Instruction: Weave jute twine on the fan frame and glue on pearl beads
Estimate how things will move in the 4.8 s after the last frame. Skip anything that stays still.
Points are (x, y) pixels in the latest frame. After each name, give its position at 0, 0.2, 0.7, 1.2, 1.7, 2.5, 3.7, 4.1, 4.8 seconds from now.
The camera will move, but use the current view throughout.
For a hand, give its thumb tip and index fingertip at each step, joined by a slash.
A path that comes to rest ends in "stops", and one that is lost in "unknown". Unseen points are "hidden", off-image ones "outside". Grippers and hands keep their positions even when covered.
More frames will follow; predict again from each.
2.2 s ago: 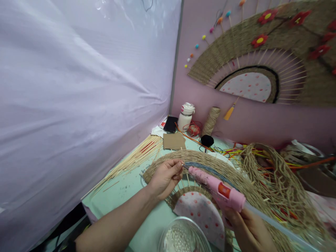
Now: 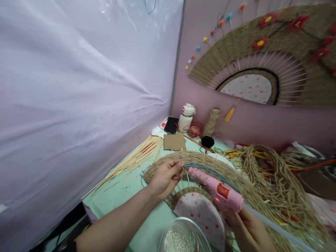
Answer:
pink hot glue gun: (218, 193) (217, 193) (224, 195) (232, 197) (230, 196) (228, 194) stops
small white pearl bead: (183, 163) (182, 163) (158, 142) (159, 151) (161, 152) (161, 153) (159, 150) (159, 150) hidden
left hand: (183, 163)/(183, 166) (183, 163)/(182, 166) (160, 142)/(159, 142) (161, 150)/(160, 151) (164, 151)/(162, 153) (164, 152)/(162, 153) (162, 146)/(161, 153) (161, 146)/(160, 152) unknown

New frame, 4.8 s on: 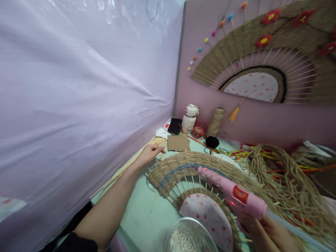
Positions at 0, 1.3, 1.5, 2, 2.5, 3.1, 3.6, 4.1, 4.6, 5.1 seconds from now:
pink hot glue gun: (234, 195) (238, 195) (239, 195) (266, 194) (278, 188) (270, 181) (272, 180) (272, 180) (268, 178) (267, 179)

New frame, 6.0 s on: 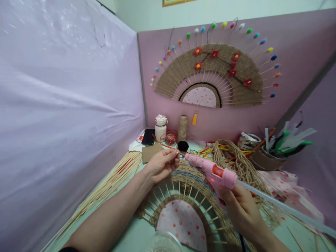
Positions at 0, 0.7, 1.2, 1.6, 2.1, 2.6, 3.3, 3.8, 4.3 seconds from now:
right hand: (217, 186)/(212, 197) (215, 187)/(207, 189) (216, 187)/(208, 190) (217, 187)/(209, 191) (215, 186)/(206, 186) (215, 187)/(207, 188) (216, 186)/(205, 182) (215, 186)/(207, 189) (215, 187)/(205, 184)

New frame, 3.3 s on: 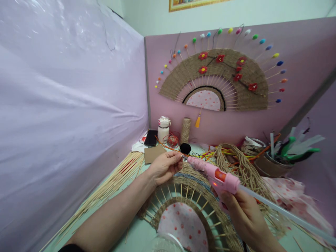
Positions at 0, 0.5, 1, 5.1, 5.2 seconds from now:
pink hot glue gun: (216, 176) (216, 177) (216, 177) (212, 183) (212, 183)
small white pearl bead: (182, 155) (182, 156) (182, 156) (151, 163) (151, 163)
left hand: (183, 155)/(182, 158) (183, 155)/(181, 158) (183, 154)/(181, 157) (151, 163)/(150, 163) (152, 163)/(151, 163)
right hand: (220, 189)/(208, 186) (219, 190)/(210, 192) (219, 190)/(209, 188) (211, 200)/(217, 209) (211, 200)/(216, 211)

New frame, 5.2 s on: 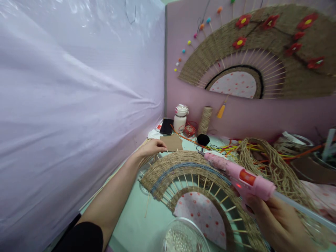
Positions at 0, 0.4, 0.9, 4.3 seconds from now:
pink hot glue gun: (241, 178) (241, 178) (295, 185) outside
right hand: (240, 196)/(243, 207) (242, 194)/(235, 200) (298, 188)/(269, 178) outside

